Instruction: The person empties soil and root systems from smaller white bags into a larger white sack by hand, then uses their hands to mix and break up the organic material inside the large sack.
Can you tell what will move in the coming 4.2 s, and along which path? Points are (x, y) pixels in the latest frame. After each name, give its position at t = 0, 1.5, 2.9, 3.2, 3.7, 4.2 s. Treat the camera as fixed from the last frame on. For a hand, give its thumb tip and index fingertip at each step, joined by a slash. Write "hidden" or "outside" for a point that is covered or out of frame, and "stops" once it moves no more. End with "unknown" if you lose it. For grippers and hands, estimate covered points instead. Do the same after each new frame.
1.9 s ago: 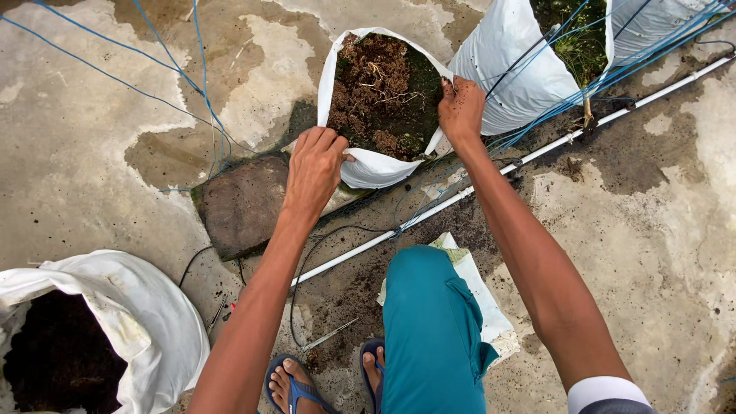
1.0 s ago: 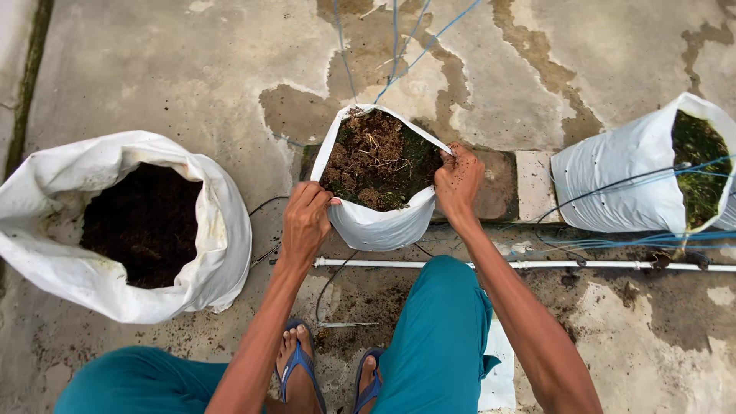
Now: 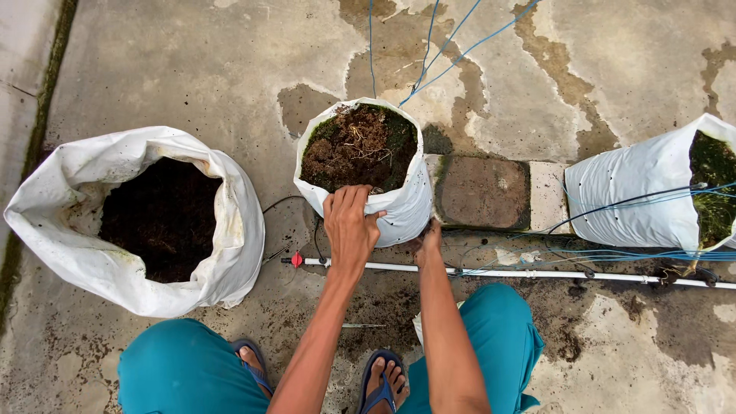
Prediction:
small white plastic grow bag: (366, 173) (252, 223) (135, 202) (125, 209) (130, 205) (125, 210)
clump of soil and roots: (359, 149) (191, 203) hidden hidden hidden hidden
left hand: (385, 215)/(373, 198) (162, 290)/(150, 283) (102, 209)/(92, 175) (105, 206)/(79, 187) (112, 193)/(101, 195) (96, 191)/(102, 194)
right hand: (433, 208)/(408, 216) (320, 246)/(307, 240) (159, 167)/(200, 172) (137, 183)/(180, 182) (169, 214)/(186, 228) (151, 227)/(185, 215)

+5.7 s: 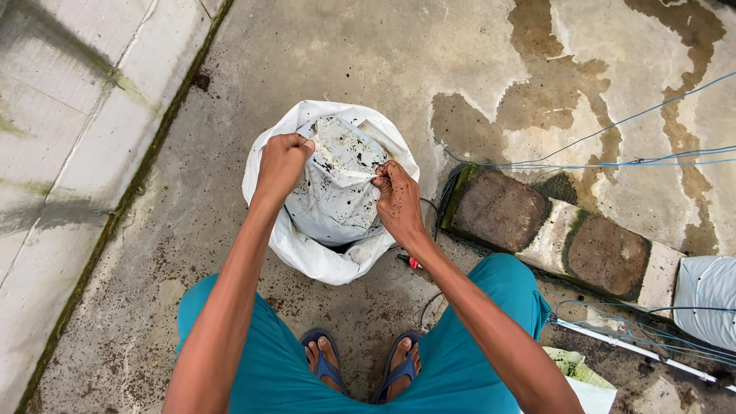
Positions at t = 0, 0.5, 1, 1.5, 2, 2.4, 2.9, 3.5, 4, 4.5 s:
small white plastic grow bag: (337, 181) (337, 176) (334, 164) (327, 171) (336, 176) (339, 167) (335, 163) (339, 161) (338, 144) (359, 122)
left hand: (311, 150)/(314, 163) (303, 151)/(304, 164) (302, 121)/(307, 135) (255, 154)/(246, 142) (301, 174)/(295, 177) (294, 138)/(284, 157) (290, 133)/(291, 152) (303, 151)/(303, 162) (301, 125)/(306, 131) (313, 128)/(304, 96)
right hand: (380, 181)/(377, 190) (379, 169)/(377, 183) (384, 155)/(378, 160) (341, 194)/(358, 154) (378, 186)/(389, 202) (383, 182)/(395, 187) (359, 187)/(372, 156) (375, 188)/(381, 177) (384, 159)/(385, 163) (402, 141)/(398, 139)

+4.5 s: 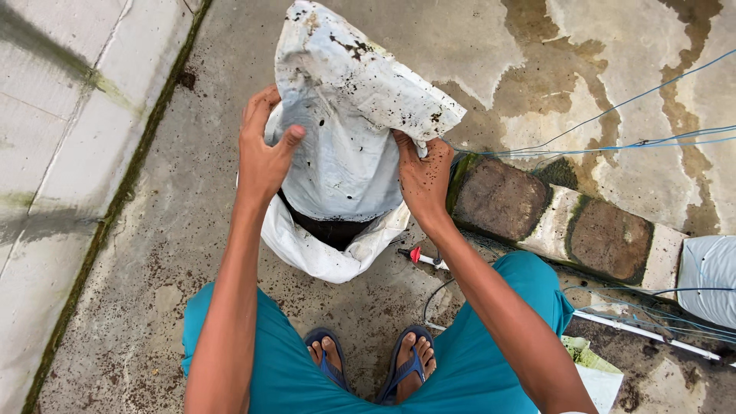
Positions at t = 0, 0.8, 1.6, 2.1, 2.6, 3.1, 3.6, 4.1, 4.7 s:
small white plastic grow bag: (351, 118) (424, 70) (488, 143) (567, 285) (584, 323) stops
large white sack: (330, 213) (319, 191) (337, 186) (329, 181) (331, 187) (330, 191) (317, 190) stops
clump of soil and roots: (333, 230) (333, 230) (333, 230) (333, 230) (333, 230) (333, 178) (310, 176) stops
left hand: (303, 128)/(291, 94) (276, 139)/(278, 124) (295, 149)/(288, 130) (263, 149)/(251, 137) (261, 172)/(253, 186) (250, 167)/(254, 190) (239, 179)/(240, 203) (240, 185)/(239, 211) (284, 249)/(293, 274)
right hand: (398, 136)/(394, 134) (461, 125)/(481, 108) (538, 171)/(564, 163) (607, 309)/(635, 319) (576, 213)/(576, 197) (305, 215)/(306, 173) (274, 215)/(268, 175) (273, 220)/(265, 185) (318, 244)/(291, 207)

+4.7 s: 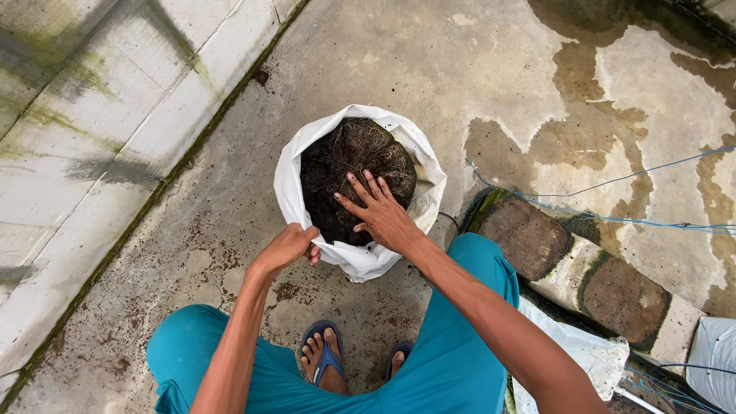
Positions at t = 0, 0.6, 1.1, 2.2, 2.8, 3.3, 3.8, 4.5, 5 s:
left hand: (319, 235)/(322, 258) (310, 241)/(300, 265) (302, 230)/(294, 258) (305, 226)/(303, 257) (384, 276)/(375, 252) (389, 274)/(379, 283) (321, 192)/(294, 190) (292, 182)/(288, 208) (286, 185)/(280, 210)
right hand: (348, 237)/(332, 199) (351, 234)/(340, 221) (383, 205)/(387, 170) (400, 202)/(400, 184) (408, 215)/(405, 203) (394, 220)/(406, 222) (395, 197)/(395, 192) (341, 252)/(345, 257) (318, 211)/(321, 177)

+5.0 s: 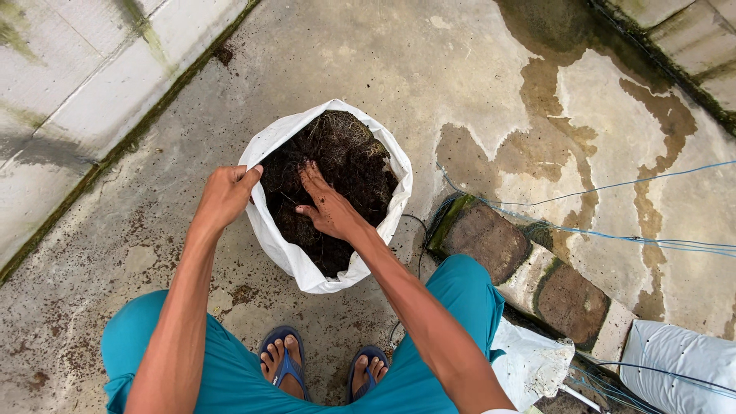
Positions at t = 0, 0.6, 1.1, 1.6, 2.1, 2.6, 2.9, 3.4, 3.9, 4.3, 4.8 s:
left hand: (256, 179)/(248, 206) (241, 174)/(232, 195) (245, 150)/(239, 176) (268, 147)/(259, 135) (252, 133)/(263, 145) (256, 142)/(262, 147) (258, 140)/(263, 147) (255, 139)/(258, 143) (251, 144)/(254, 149) (246, 144)/(247, 146) (262, 215)/(257, 241)
right hand: (291, 210)/(295, 173) (296, 204)/(292, 198) (270, 193)/(280, 182) (324, 162)/(326, 150) (332, 188)/(333, 167) (329, 173)/(337, 145) (267, 166)/(286, 179) (298, 188)/(292, 183) (345, 160)/(356, 173) (387, 180)/(388, 169) (408, 203)/(414, 216)

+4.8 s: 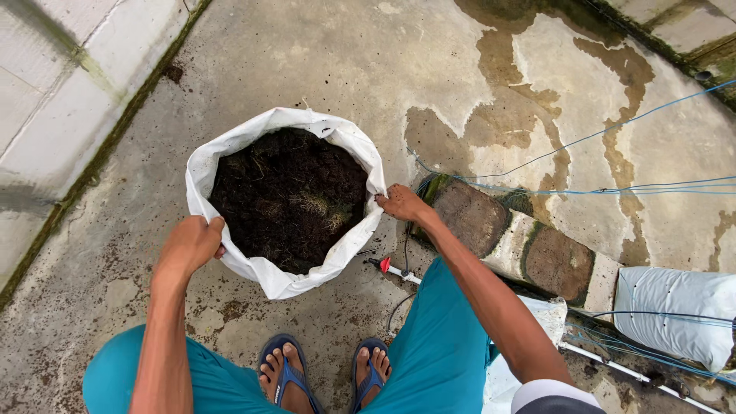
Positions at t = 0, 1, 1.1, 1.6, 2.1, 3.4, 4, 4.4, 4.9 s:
left hand: (221, 228)/(222, 255) (212, 213)/(220, 243) (206, 216)/(212, 245) (195, 221)/(200, 249) (201, 226)/(201, 257) (215, 220)/(214, 248) (223, 229)/(219, 259) (235, 224)/(230, 252) (233, 233)/(228, 258)
right hand: (372, 193)/(381, 205) (342, 259)/(350, 249) (326, 230)/(338, 226) (288, 185)/(291, 171) (248, 239)/(247, 214) (261, 245)/(265, 235) (235, 194)/(249, 184) (308, 213)/(318, 196) (262, 259)/(255, 227)

